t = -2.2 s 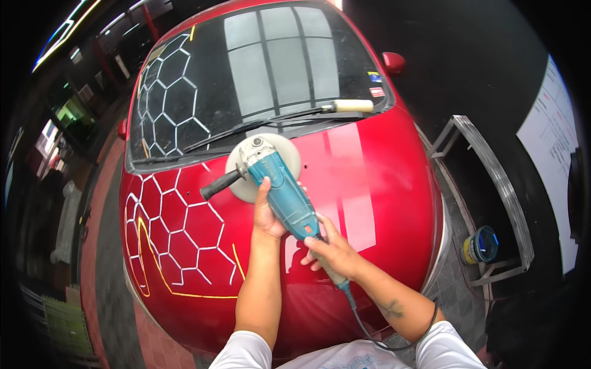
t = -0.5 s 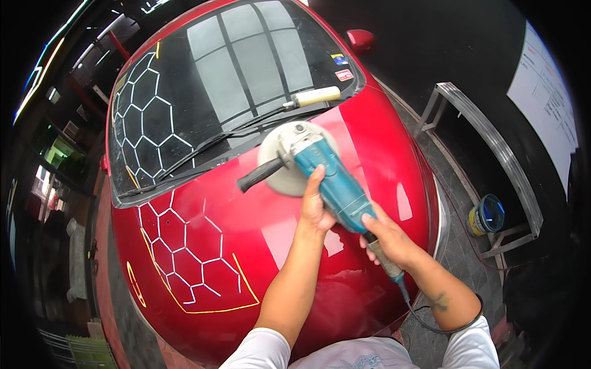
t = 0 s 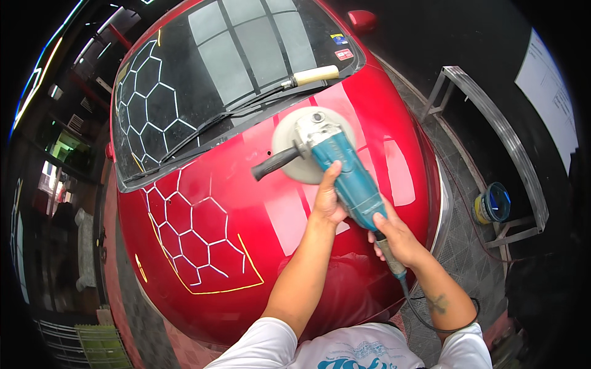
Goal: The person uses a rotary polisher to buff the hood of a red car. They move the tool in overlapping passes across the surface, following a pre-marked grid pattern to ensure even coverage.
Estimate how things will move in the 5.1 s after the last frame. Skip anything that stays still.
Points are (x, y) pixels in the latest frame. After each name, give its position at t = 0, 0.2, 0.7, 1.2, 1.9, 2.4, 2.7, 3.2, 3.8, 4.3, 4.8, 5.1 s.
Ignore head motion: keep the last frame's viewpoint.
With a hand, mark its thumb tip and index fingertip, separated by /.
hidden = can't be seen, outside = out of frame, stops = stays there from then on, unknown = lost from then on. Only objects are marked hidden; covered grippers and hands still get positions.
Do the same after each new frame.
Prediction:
teal rotary polisher: (338, 163) (290, 176) (246, 218) (367, 177) (339, 192) (283, 220) (225, 236) (290, 196) (334, 163) (300, 181) (210, 226) (224, 238)
left hand: (332, 161)/(357, 162) (280, 178)/(314, 173) (234, 228)/(265, 203) (364, 171)/(381, 178) (336, 188)/(356, 193) (273, 224)/(306, 216) (213, 243)/(243, 221) (279, 197)/(310, 188) (331, 154)/(346, 160) (292, 172)/(319, 176) (197, 227)/(228, 213) (214, 243)/(243, 223)
right hand: (374, 214)/(374, 195) (331, 228)/(338, 203) (290, 270)/(306, 237) (371, 259)/(384, 218) (352, 277)/(364, 232) (314, 299)/(323, 248) (268, 303)/(279, 251) (323, 278)/(342, 229) (348, 247)/(365, 207) (320, 263)/(339, 220) (250, 294)/(265, 244) (273, 301)/(282, 253)

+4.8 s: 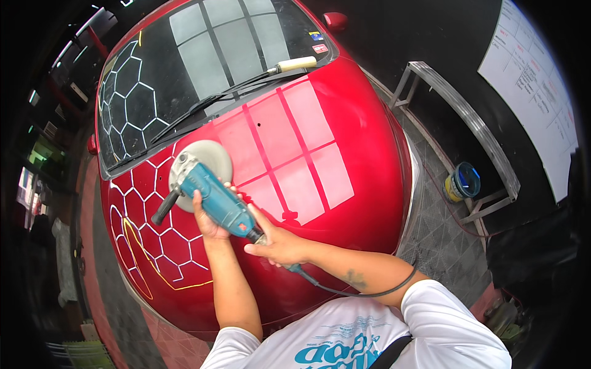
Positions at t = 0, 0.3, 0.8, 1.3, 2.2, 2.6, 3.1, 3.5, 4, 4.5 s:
teal rotary polisher: (206, 187) (220, 199) (363, 165) (290, 187) (362, 173) (319, 192) (258, 203) (317, 165) (336, 145) (316, 158)
left hand: (193, 191)/(221, 179) (209, 205)/(236, 187) (369, 169)/(374, 169) (292, 194)/(312, 184) (370, 175)/(374, 178) (323, 194)/(335, 196) (245, 212)/(271, 193) (309, 168)/(331, 165) (331, 139)/(344, 151) (310, 153)/(329, 162)
right hand: (248, 250)/(258, 204) (270, 257)/(275, 210) (378, 232)/(391, 210) (336, 248)/(348, 213) (382, 236)/(386, 220) (351, 257)/(358, 231) (316, 270)/(315, 224) (350, 245)/(358, 209) (354, 228)/(361, 196) (338, 245)/(345, 211)

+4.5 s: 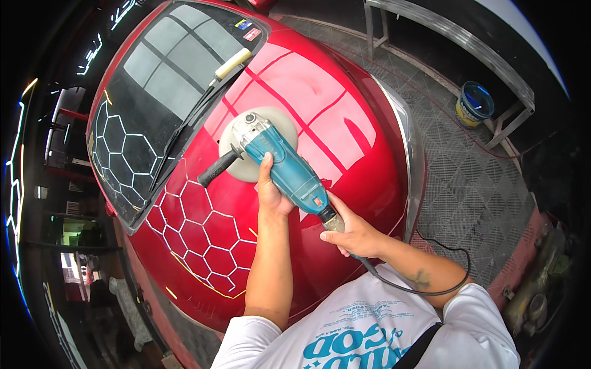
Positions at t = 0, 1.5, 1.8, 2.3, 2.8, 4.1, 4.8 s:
teal rotary polisher: (272, 155) (334, 157) (301, 181) (241, 219) (247, 247) (255, 243) (356, 153)
left hand: (263, 154)/(291, 150) (335, 161)/(350, 158) (302, 185)/(324, 176) (240, 229)/(260, 209) (245, 258)/(261, 225) (251, 257)/(270, 227) (359, 155)/(370, 151)
right hand: (323, 236)/(327, 193) (377, 229)/(387, 199) (359, 243)/(366, 209) (309, 266)/(309, 230) (323, 277)/(316, 239) (332, 281)/(323, 244) (394, 222)/(404, 190)

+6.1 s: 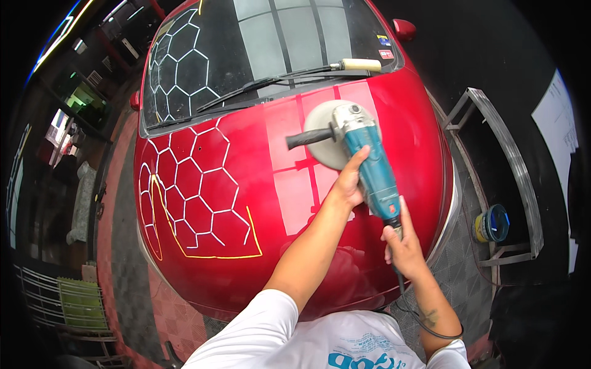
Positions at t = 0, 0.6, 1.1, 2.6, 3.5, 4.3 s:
teal rotary polisher: (364, 150) (263, 145) (326, 140) (230, 156) (249, 132) (315, 123)
left hand: (363, 146)/(378, 153) (253, 150)/(288, 146) (320, 139)/(342, 143) (214, 160)/(246, 148) (242, 126)/(264, 123) (318, 121)/(332, 125)
right hand: (385, 229)/(403, 199) (307, 218)/(317, 177) (359, 219)/(374, 184) (273, 216)/(278, 180) (296, 181)/(302, 145) (352, 197)/(368, 165)

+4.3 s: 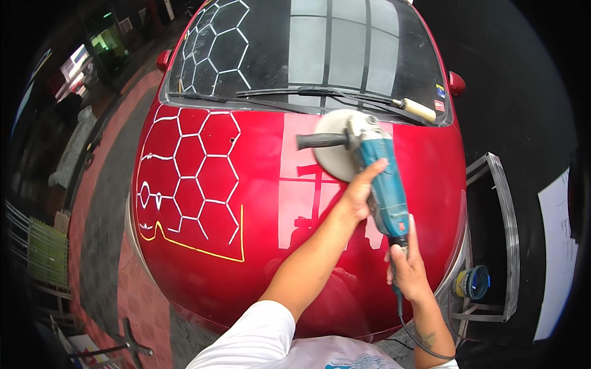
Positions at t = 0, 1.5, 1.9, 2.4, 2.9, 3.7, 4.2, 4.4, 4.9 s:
teal rotary polisher: (377, 161) (385, 156) (284, 185) (348, 202) (391, 198) (324, 225) (311, 212) (243, 212) (350, 188)
left hand: (382, 161)/(388, 167) (395, 151)/(402, 156) (280, 190)/(304, 183) (354, 215)/(364, 208) (403, 207)/(408, 205) (326, 229)/(340, 220) (314, 216)/(332, 212) (235, 220)/(268, 210) (356, 194)/(364, 193)
right hand: (393, 247)/(411, 218) (409, 233)/(424, 206) (337, 267)/(348, 227) (374, 291)/(392, 257) (401, 280)/(418, 256) (352, 306)/(376, 272) (335, 299)/(356, 266) (291, 295)/(308, 256) (356, 276)/(378, 250)

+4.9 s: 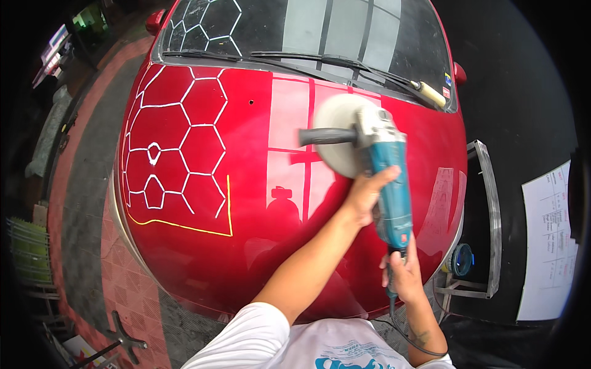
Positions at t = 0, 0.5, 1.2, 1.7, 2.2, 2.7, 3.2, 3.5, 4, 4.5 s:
teal rotary polisher: (384, 162) (393, 167) (309, 169) (246, 195) (418, 214) (394, 184) (258, 215) (356, 209) (392, 222) (232, 204)
left hand: (396, 169)/(395, 169) (408, 171)/(406, 176) (303, 172)/(327, 178) (222, 208)/(261, 181) (426, 225)/(423, 224) (396, 188)/(401, 193) (235, 220)/(276, 196) (358, 219)/(369, 211) (402, 235)/(403, 226) (218, 203)/(263, 193)
right hand: (394, 251)/(404, 225) (398, 261)/(401, 237) (326, 277)/(347, 234) (285, 290)/(302, 239) (405, 288)/(418, 268) (396, 267)/(408, 238) (305, 290)/(319, 244) (369, 292)/(388, 261) (391, 292)/(407, 268) (299, 288)/(305, 239)

